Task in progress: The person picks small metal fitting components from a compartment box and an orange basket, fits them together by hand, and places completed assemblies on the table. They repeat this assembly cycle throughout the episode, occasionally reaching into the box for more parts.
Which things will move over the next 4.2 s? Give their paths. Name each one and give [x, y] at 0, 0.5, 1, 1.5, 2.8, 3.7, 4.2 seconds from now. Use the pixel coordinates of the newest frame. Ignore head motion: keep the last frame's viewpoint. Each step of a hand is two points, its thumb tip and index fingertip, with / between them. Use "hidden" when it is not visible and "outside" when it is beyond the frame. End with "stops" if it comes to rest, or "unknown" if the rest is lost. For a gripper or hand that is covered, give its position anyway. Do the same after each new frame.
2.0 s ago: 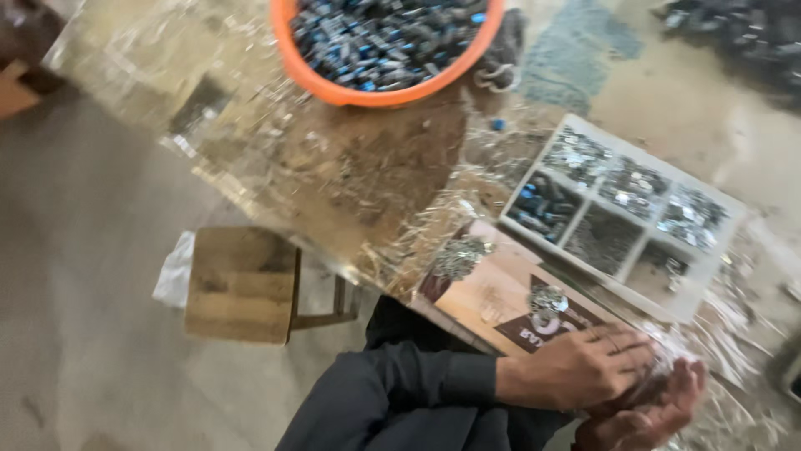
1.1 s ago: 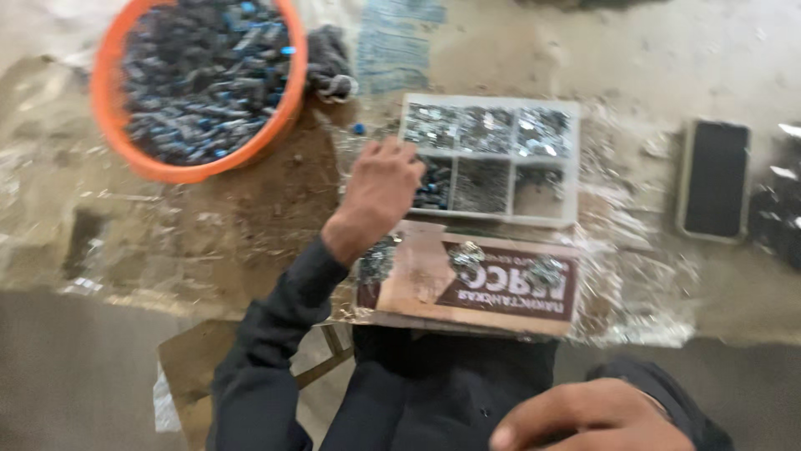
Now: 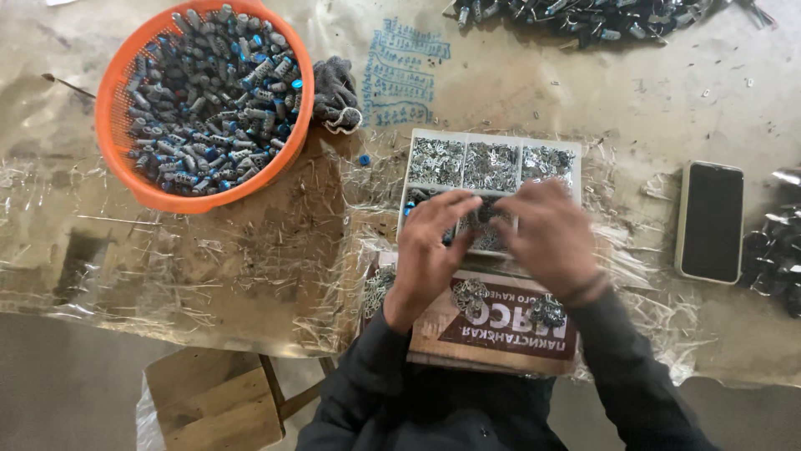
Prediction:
right hand: [492, 222]/[500, 208] [484, 207]/[486, 199] [481, 210]/[485, 203] [492, 206]/[495, 205] [491, 204]/[489, 191] [493, 209]/[490, 211] [499, 208]/[498, 214]

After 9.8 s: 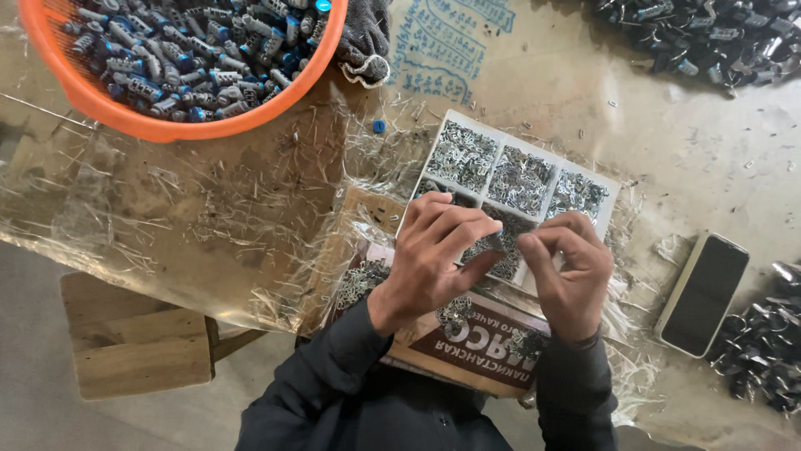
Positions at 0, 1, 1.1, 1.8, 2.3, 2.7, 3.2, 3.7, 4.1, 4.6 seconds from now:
grey lock cylinder with blue cap: [494, 241] [484, 262] [489, 265] [474, 251] [469, 256] [474, 357] outside [383, 349] [425, 385] [448, 409]
pair of black-headed keys: hidden hidden hidden hidden [668, 390] [618, 333] [627, 350] stops
left hand: [498, 252]/[496, 226] [496, 273]/[499, 244] [493, 278]/[490, 249] [478, 266]/[468, 236] [479, 272]/[465, 239] [484, 371]/[470, 342] outside/[523, 442] [393, 363]/[372, 332] [430, 399]/[425, 371] [448, 426]/[451, 393]
right hand: [516, 240]/[521, 239] [498, 265]/[508, 239] [535, 285]/[545, 257] [772, 262]/[769, 263] [683, 378]/[681, 364] [607, 332]/[629, 330] [521, 433]/[520, 419] [417, 393]/[449, 349] [453, 418]/[454, 407] [496, 425]/[505, 417]

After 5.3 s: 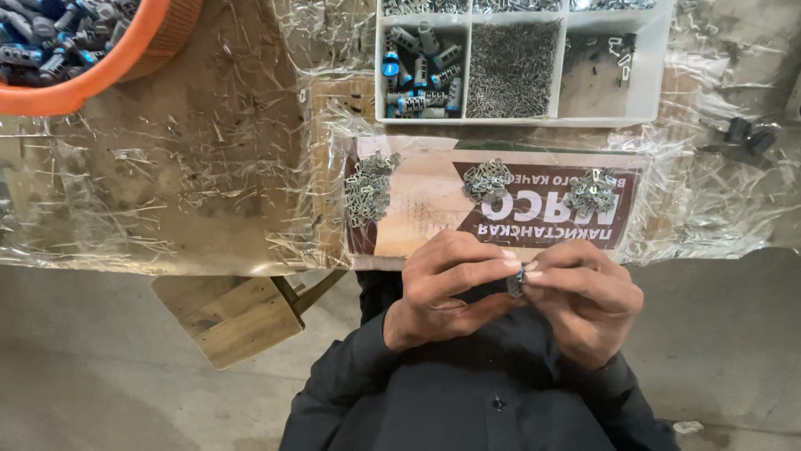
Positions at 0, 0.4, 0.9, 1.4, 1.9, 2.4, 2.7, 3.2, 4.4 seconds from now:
grey lock cylinder with blue cap: [516, 283] [516, 281] [533, 298] [518, 277] [540, 287] [535, 289] [539, 289] [533, 281] [544, 284]
left hand: [519, 297]/[513, 263] [517, 295]/[517, 264] [524, 303]/[532, 287] [523, 291]/[516, 261] [534, 300]/[542, 271] [530, 305]/[537, 267] [532, 301]/[544, 272] [533, 298]/[534, 264] [542, 299]/[549, 269]
right hand: [530, 284]/[535, 274] [530, 279]/[536, 267] [540, 304]/[545, 283] [536, 275]/[574, 233] [562, 275]/[579, 275] [542, 283]/[556, 283] [551, 288]/[557, 261] [545, 257]/[572, 224] [567, 298]/[575, 289]

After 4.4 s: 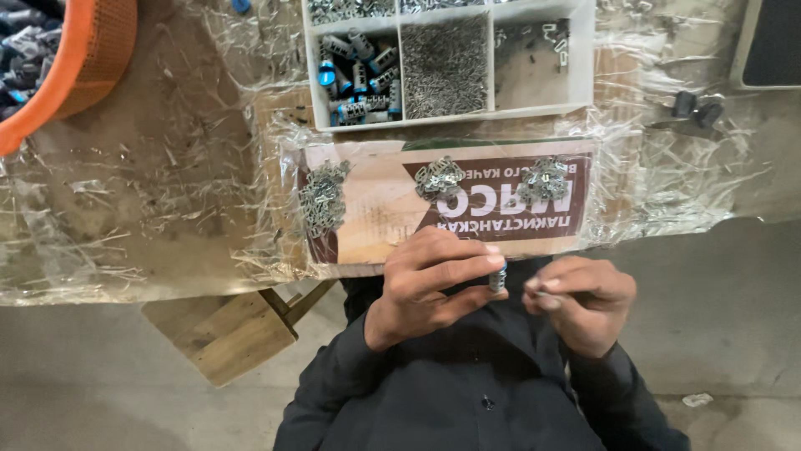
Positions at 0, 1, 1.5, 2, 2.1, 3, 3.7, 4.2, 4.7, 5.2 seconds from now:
grey lock cylinder with blue cap: [497, 277] [493, 275] [403, 245] [368, 245] [341, 241] [367, 251] [411, 258] [436, 264] [451, 269] [452, 262]
left hand: [499, 291]/[498, 261] [494, 292]/[494, 262] [417, 260]/[393, 231] [380, 255]/[351, 232] [357, 252]/[324, 229] [384, 263]/[355, 239] [422, 271]/[398, 241] [443, 280]/[424, 245] [457, 284]/[442, 248] [453, 279]/[445, 248]
right hand: [529, 287]/[535, 278] [502, 271]/[509, 249] [472, 264]/[481, 242] [422, 261]/[439, 213] [404, 273]/[409, 229] [379, 261]/[380, 195] [461, 263]/[462, 250] [451, 264]/[461, 256] [464, 269]/[475, 264] [461, 269]/[463, 242]

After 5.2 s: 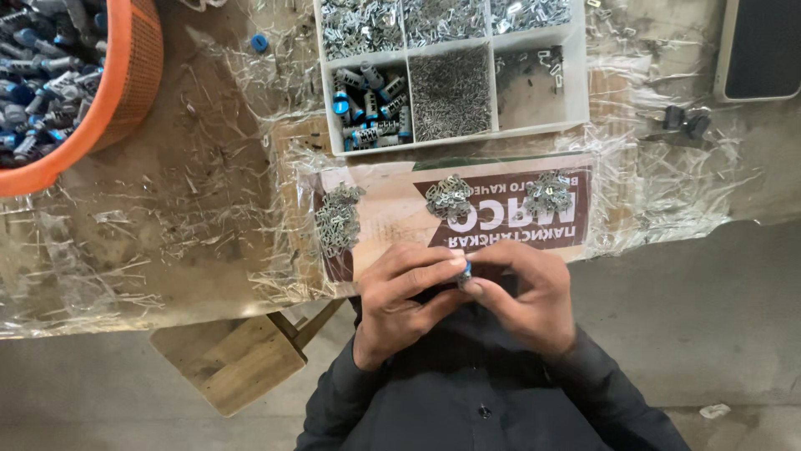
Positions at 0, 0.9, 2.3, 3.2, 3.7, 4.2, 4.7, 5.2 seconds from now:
grey lock cylinder with blue cap: [464, 274] [487, 284] [490, 291] [489, 282] stops
left hand: [466, 291]/[458, 261] [492, 302]/[483, 267] [491, 307]/[485, 273] [494, 300]/[486, 269] [495, 297]/[486, 264] [495, 294]/[487, 262] [501, 297]/[496, 264] [493, 296]/[485, 261]
right hand: [473, 281]/[473, 256] [533, 287]/[534, 279] [502, 294]/[508, 288] [500, 265]/[526, 222] [498, 271]/[535, 230] [505, 278]/[540, 220] [522, 289]/[515, 276] [511, 294]/[521, 289]

